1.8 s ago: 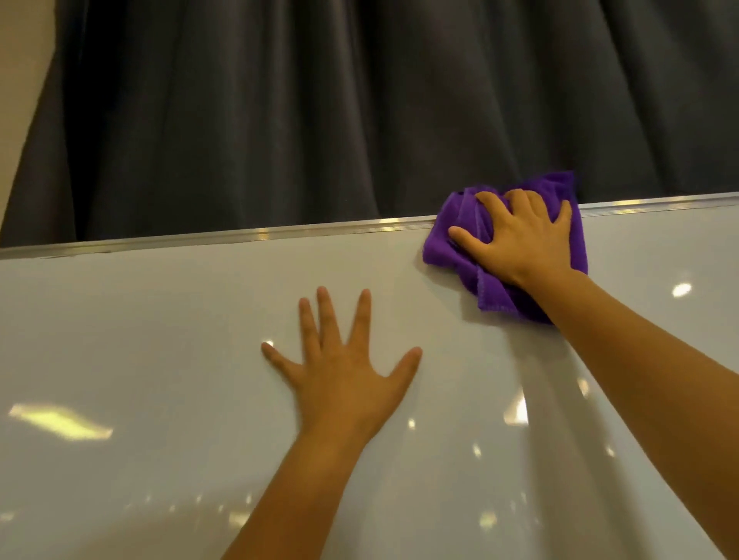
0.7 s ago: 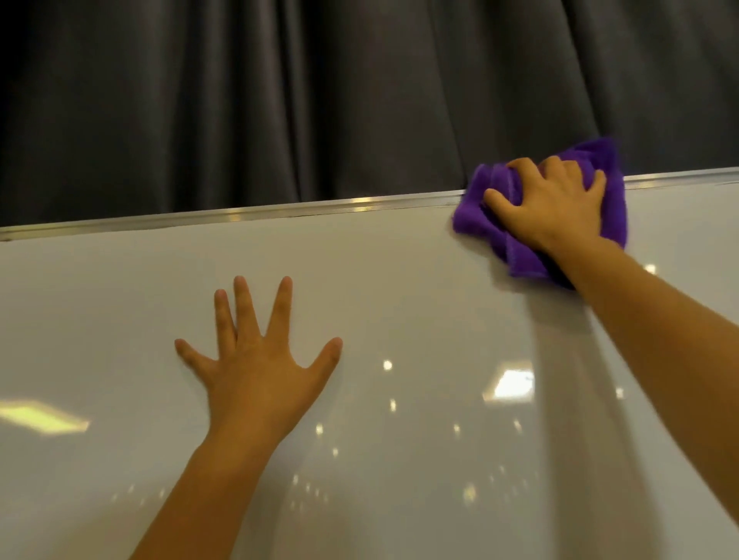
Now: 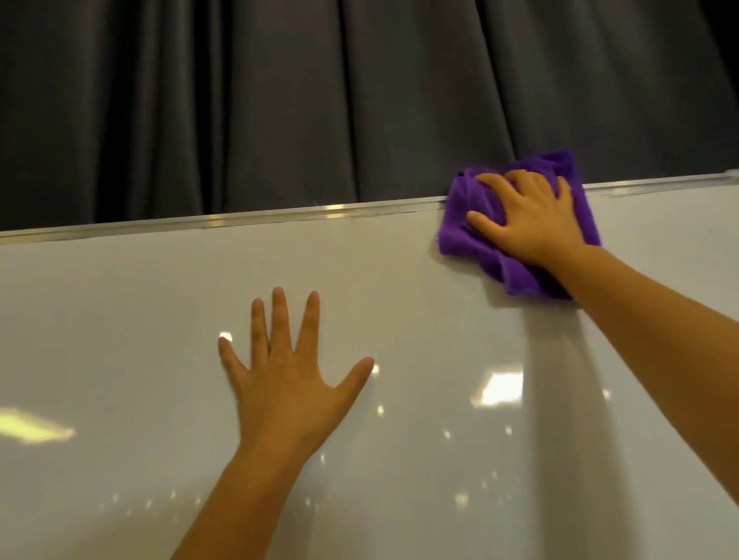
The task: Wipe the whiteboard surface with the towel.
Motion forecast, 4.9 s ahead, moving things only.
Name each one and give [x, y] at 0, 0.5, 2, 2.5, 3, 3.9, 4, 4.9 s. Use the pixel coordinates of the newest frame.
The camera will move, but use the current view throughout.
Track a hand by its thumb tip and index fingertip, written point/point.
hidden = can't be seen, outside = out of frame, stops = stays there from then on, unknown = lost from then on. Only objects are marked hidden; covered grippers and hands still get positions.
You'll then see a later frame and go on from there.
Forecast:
purple towel: [521, 226] [432, 241] [535, 223] [700, 211] [618, 225] [689, 244] [704, 259] [671, 243]
left hand: [363, 360]/[303, 287] [357, 358]/[296, 288] [497, 331]/[439, 267] [622, 317]/[566, 260] [665, 332]/[597, 266] [653, 346]/[579, 282] [651, 346]/[578, 282] [654, 357]/[577, 294]
right hand: [468, 214]/[481, 176] [377, 228]/[399, 186] [489, 214]/[491, 181] [648, 195]/[647, 171] [576, 223]/[569, 182] [678, 211]/[701, 196] [690, 228]/[720, 207] [643, 219]/[645, 195]

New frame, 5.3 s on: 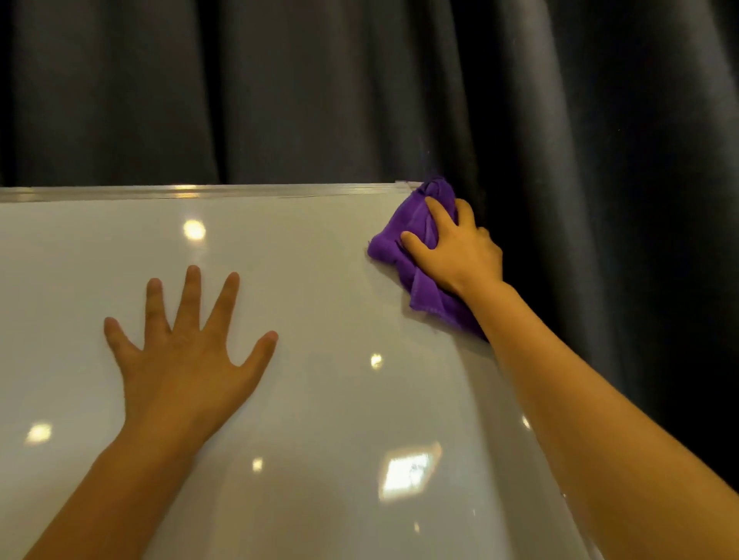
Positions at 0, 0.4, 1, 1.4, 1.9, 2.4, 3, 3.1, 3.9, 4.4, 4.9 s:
purple towel: [430, 255] [481, 383] [445, 291] outside [519, 490] outside [516, 486] [488, 409] outside outside outside
left hand: [269, 334]/[222, 265] [283, 371]/[227, 297] [318, 474]/[251, 388] [312, 477]/[250, 392] outside/[277, 505] outside/[257, 502] outside/[281, 489] outside/[281, 491] outside/[404, 520] outside outside/[537, 489]
right hand: [403, 233]/[432, 196] [441, 348]/[477, 290] [419, 260]/[451, 223] [509, 549]/[549, 443] [469, 441]/[512, 366] outside/[512, 555] [460, 480]/[482, 393] [445, 399]/[472, 334] outside/[583, 475] outside/[596, 486] outside/[608, 513]

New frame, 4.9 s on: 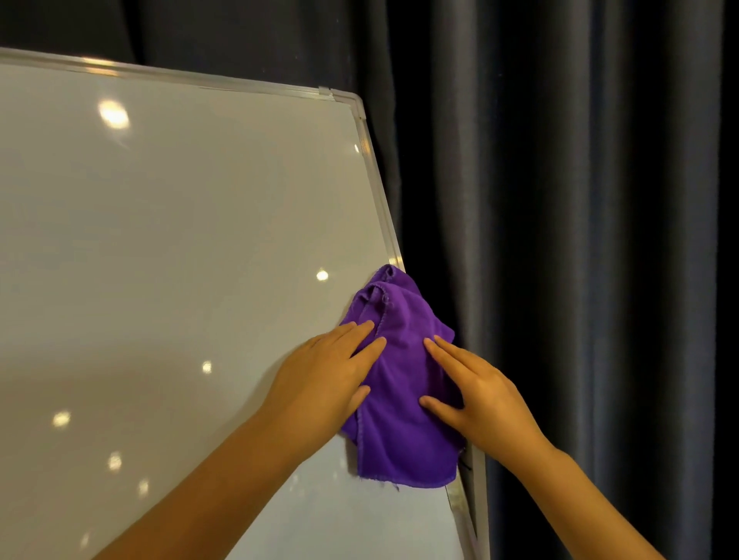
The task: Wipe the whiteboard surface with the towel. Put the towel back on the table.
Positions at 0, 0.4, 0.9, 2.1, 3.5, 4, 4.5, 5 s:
purple towel: [398, 379] [398, 384] [389, 411] outside outside outside outside outside
left hand: [377, 374]/[387, 319] [368, 367]/[382, 332] [349, 396]/[359, 389] outside outside outside outside outside
right hand: [415, 399]/[426, 332] [416, 396]/[417, 353] [398, 429]/[404, 376] outside outside outside outside outside

